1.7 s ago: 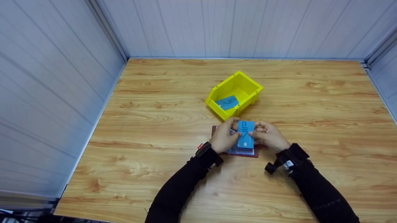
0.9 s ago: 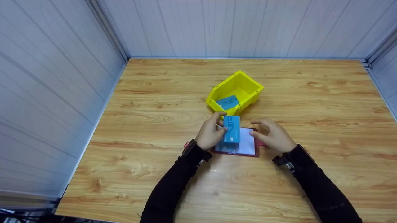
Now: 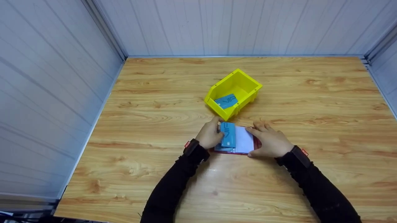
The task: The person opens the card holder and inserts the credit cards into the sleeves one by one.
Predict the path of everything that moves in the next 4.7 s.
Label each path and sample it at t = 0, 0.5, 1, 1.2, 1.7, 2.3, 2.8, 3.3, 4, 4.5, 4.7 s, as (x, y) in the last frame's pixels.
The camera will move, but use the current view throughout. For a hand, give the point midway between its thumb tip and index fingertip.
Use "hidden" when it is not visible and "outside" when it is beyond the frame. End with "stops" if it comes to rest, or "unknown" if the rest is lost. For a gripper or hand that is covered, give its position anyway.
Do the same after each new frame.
blue credit card: (228, 134) (232, 137) (234, 139) (236, 139) (241, 139) stops
left hand: (222, 126) (225, 129) (228, 130) (229, 130) (234, 132) (236, 129) (233, 133) (231, 139) stops
right hand: (245, 140) (245, 140) (246, 139) (247, 139) (247, 139) (247, 139) (247, 139) (247, 139) (247, 104) (225, 91) (225, 92)

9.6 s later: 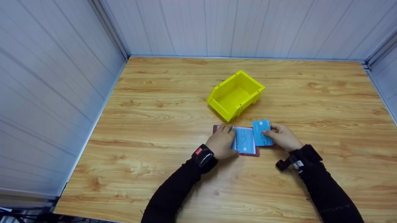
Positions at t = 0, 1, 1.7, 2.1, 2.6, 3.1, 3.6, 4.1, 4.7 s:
blue credit card: (245, 141) (251, 139) (231, 136) (225, 138) (225, 138) hidden hidden hidden hidden
blue credit card: (262, 133) (265, 131) (264, 132) (264, 132) (254, 134) (241, 137) (235, 138) (231, 138) (228, 139)
left hand: (236, 140) (250, 138) (228, 126) (222, 126) (221, 129) stops
right hand: (260, 129) (263, 127) (263, 127) (263, 128) (255, 131) (244, 134) (238, 136) (235, 135) (234, 134)

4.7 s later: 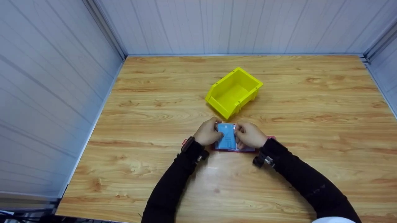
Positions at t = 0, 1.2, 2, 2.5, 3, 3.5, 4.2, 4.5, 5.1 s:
red card holder with clear sleeves: (235, 139) (236, 138) (235, 140) (243, 139) (243, 132) (243, 133) (243, 137) stops
left hand: (220, 127) (218, 126) (220, 126) (237, 126) (248, 135) (252, 138) (239, 137) stops
right hand: (233, 132) (253, 132) (248, 134) (248, 134) (249, 132) (259, 139) (262, 138) (257, 134) (244, 135)

